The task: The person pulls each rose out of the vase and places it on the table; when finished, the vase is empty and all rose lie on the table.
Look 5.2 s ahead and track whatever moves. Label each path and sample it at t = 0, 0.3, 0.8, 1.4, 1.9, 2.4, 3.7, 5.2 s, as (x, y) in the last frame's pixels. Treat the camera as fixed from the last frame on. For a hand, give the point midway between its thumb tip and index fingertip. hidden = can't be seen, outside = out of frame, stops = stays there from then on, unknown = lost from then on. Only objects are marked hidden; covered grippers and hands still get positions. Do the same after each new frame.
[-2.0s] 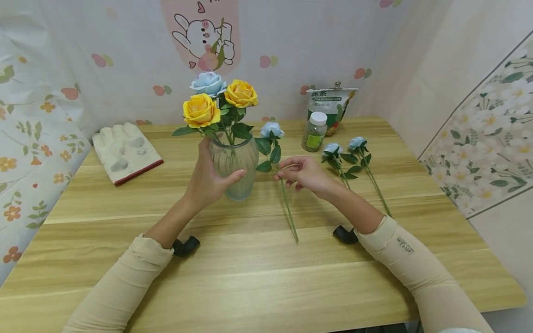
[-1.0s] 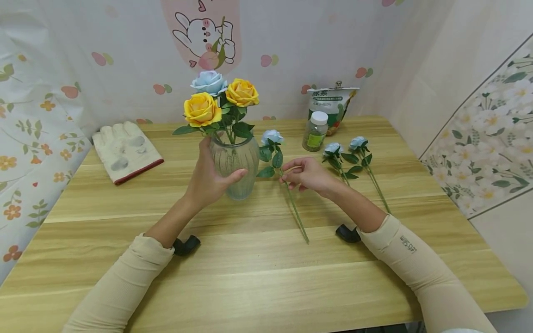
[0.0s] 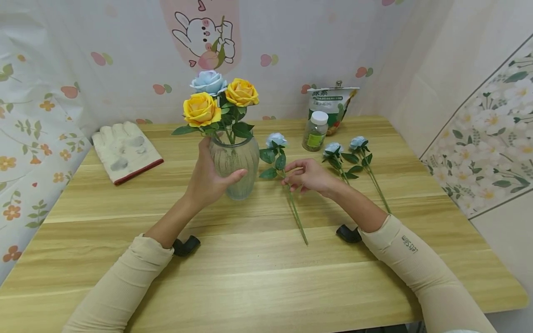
small light blue rose: (280, 168) (279, 169) (280, 169) (279, 171) (278, 170) (284, 165) (291, 166) (291, 166)
right hand: (288, 175) (288, 176) (288, 177) (289, 178) (288, 177) (297, 170) (281, 167) (221, 138)

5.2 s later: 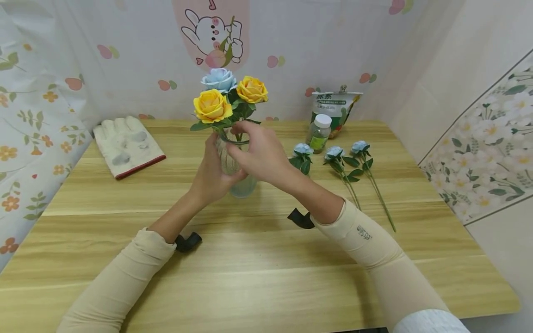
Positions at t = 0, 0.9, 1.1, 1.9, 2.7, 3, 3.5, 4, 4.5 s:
yellow rose: (219, 120) (242, 129) (249, 120) (256, 131) (302, 136) (322, 143) (342, 152) (370, 137) (380, 133)
right hand: (230, 137) (243, 131) (242, 137) (254, 131) (279, 134) (294, 141) (318, 150) (337, 140) (346, 138)

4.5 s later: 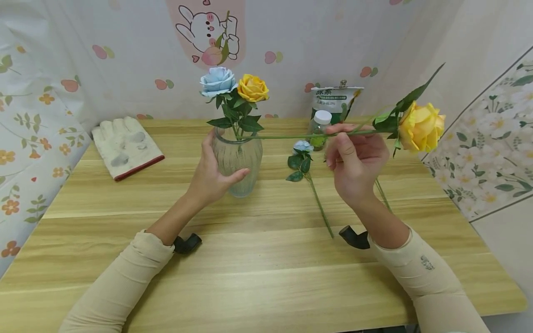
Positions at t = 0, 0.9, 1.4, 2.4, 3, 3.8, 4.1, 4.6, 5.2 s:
yellow rose: (379, 130) (392, 111) (327, 140) (304, 157) (302, 157) (298, 162) (298, 161) (302, 157) (303, 157)
right hand: (343, 136) (369, 123) (324, 152) (303, 169) (302, 169) (298, 172) (298, 171) (302, 168) (302, 167)

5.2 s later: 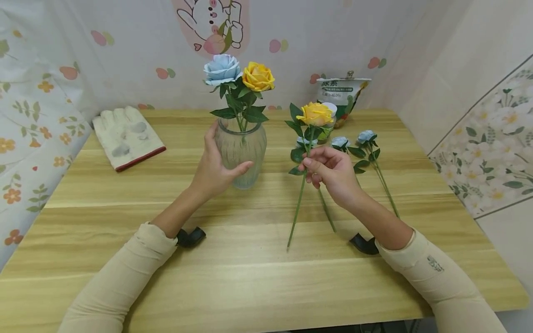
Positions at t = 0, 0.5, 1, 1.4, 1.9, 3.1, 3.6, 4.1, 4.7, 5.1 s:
yellow rose: (308, 151) (307, 151) (306, 150) (306, 150) (304, 151) (299, 156) (307, 150) (310, 154) (323, 146) (331, 147)
right hand: (307, 161) (308, 161) (307, 162) (307, 161) (305, 163) (301, 165) (311, 158) (315, 162) (326, 157) (334, 157)

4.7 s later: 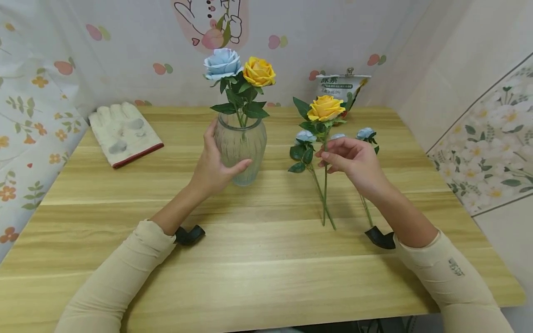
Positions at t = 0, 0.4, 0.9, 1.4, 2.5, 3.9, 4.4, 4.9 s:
yellow rose: (326, 143) (333, 145) (332, 161) (329, 166) (331, 147) stops
yellow rose: (253, 89) (253, 89) (253, 89) (253, 89) (249, 90) (231, 112) (233, 112) (247, 108)
large light blue rose: (227, 78) (227, 78) (227, 78) (227, 78) (227, 78) (207, 80) (226, 66) (221, 74)
right hand: (327, 155) (334, 155) (336, 162) (335, 167) (254, 101) (232, 116) (242, 116) (247, 110)

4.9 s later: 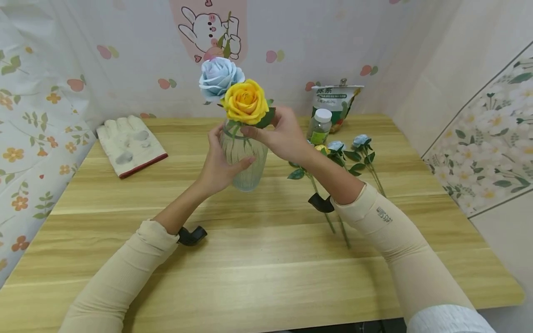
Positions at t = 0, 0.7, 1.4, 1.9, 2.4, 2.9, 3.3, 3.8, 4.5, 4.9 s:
yellow rose: (246, 117) (268, 91) (265, 93) (259, 94) (263, 93) (269, 99) (269, 104) (280, 109) (274, 105) (299, 97)
large light blue rose: (222, 88) (236, 87) (233, 97) (220, 82) (227, 75) (232, 95) (227, 99) (231, 115) stops
right hand: (245, 119) (257, 110) (252, 108) (249, 115) (250, 112) (256, 108) (259, 117) (259, 119) (266, 115) (281, 107)

